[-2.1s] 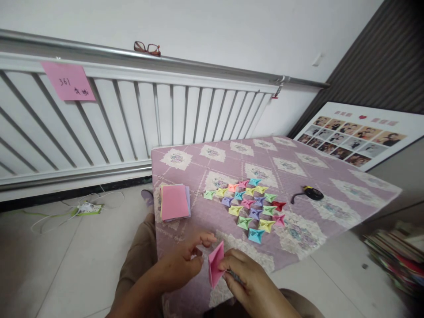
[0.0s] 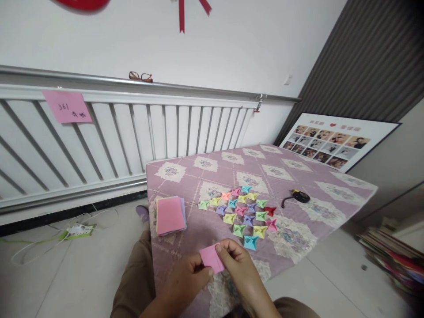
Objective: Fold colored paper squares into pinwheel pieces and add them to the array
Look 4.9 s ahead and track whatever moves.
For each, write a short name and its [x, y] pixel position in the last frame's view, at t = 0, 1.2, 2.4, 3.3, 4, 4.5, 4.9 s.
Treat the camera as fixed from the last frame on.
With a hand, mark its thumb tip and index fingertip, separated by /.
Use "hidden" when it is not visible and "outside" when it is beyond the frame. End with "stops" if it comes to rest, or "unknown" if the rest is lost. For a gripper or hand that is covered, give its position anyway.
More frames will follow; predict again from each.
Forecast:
pink origami paper: [212, 259] [206, 269] stops
left hand: [211, 272]/[213, 276] [198, 264]/[199, 264] [199, 265]/[198, 267] [198, 271]/[196, 272] [197, 279]/[205, 272] [198, 281]/[204, 272] [196, 280]/[201, 268]
right hand: [216, 243]/[220, 257] [215, 258]/[212, 259] [214, 265]/[212, 270] [216, 272]/[210, 271] [220, 276]/[209, 269] [214, 283]/[205, 269] [211, 295]/[203, 274]

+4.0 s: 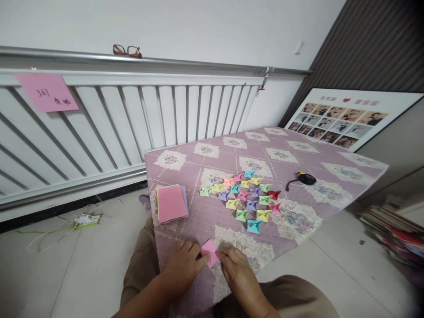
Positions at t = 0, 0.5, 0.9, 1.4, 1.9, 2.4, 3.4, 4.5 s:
left hand: [201, 263]/[209, 256] [203, 265]/[208, 256] [200, 264]/[205, 252] [199, 262]/[204, 255] [201, 251]/[201, 247] [201, 254]/[202, 250] [203, 254]/[202, 255] [200, 255]/[200, 262]
right hand: [224, 259]/[213, 253] [218, 266]/[209, 254] [216, 276]/[207, 258] [216, 285]/[207, 261] [217, 258]/[213, 258] [219, 255]/[216, 249] [217, 252]/[212, 254] [219, 254]/[219, 258]

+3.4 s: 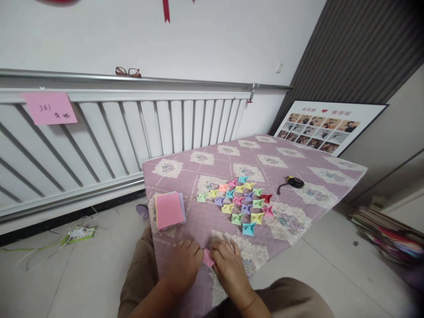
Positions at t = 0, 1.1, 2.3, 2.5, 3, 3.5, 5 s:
pink origami paper: [208, 258] [207, 258] [207, 259] [210, 259] [208, 258] [205, 258] [208, 240]
left hand: [201, 258]/[200, 259] [198, 259]/[198, 266] [202, 262]/[205, 261] [206, 267]/[209, 262] [199, 273]/[206, 264] [192, 270]/[201, 264] [206, 239]/[211, 235]
right hand: [214, 255]/[210, 257] [216, 257]/[216, 261] [214, 256]/[216, 261] [218, 256]/[214, 253] [214, 289]/[205, 266] [210, 280]/[203, 261] [213, 239]/[211, 245]

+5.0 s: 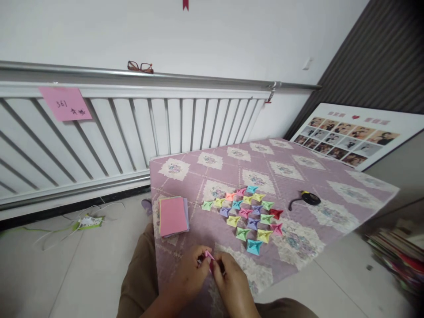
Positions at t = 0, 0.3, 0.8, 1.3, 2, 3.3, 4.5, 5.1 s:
pink origami paper: [210, 259] [213, 261] [218, 272] [223, 270] [220, 259] [210, 270] [203, 270] [204, 271]
left hand: [208, 257]/[213, 252] [210, 257]/[216, 260] [212, 259]/[219, 268] [214, 273]/[224, 268] [214, 258]/[213, 256] [208, 276]/[211, 282] [198, 266]/[200, 267] [197, 267]/[198, 272]
right hand: [215, 259]/[213, 265] [220, 261]/[216, 266] [227, 275]/[214, 272] [231, 277]/[224, 282] [224, 255]/[227, 258] [211, 256]/[213, 269] [211, 269]/[210, 272] [209, 269]/[209, 273]

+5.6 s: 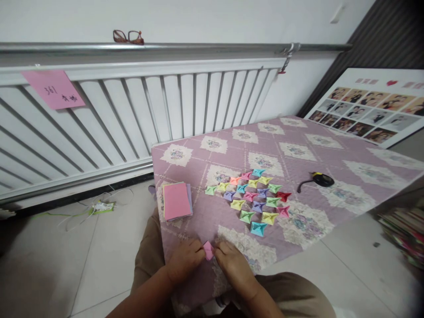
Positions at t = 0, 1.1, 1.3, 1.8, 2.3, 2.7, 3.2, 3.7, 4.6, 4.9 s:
left hand: [202, 254]/[205, 257] [200, 264]/[206, 253] [199, 260]/[206, 253] [203, 250]/[203, 245] [206, 253]/[206, 252] [201, 247]/[202, 252] [197, 258]/[199, 262] [197, 255]/[197, 261] [199, 252]/[197, 257] [204, 260]/[206, 259]
right hand: [217, 253]/[213, 256] [215, 275]/[207, 256] [214, 265]/[207, 255] [214, 252]/[213, 250] [212, 252]/[214, 255] [212, 250]/[209, 254] [211, 260]/[207, 261] [209, 254]/[209, 259] stops

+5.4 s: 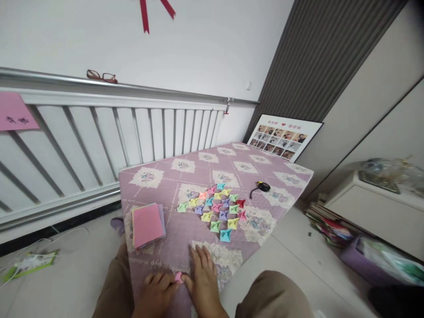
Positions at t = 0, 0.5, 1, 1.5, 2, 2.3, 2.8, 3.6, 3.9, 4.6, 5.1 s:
pink origami paper: [179, 277] [178, 277] [179, 276] [179, 283] [180, 279] [181, 275] [184, 266] [179, 279] [177, 279] [180, 279] [213, 264]
left hand: [168, 286]/[178, 282] [164, 289]/[174, 288] [171, 283]/[174, 284] [166, 294]/[176, 290] [172, 280]/[175, 284] [174, 275]/[178, 281] [168, 268]/[169, 272] [167, 286]/[173, 284] [167, 285]/[172, 284] [168, 285]/[174, 286] [168, 273]/[176, 266]
right hand: [190, 271]/[191, 248] [186, 271]/[187, 251] [187, 271]/[186, 269] [185, 281]/[182, 281] [186, 277]/[185, 281] [185, 273]/[187, 278] [192, 264]/[194, 270] [189, 274]/[185, 276] [183, 275]/[179, 280] [183, 274]/[181, 276] [221, 265]/[216, 266]

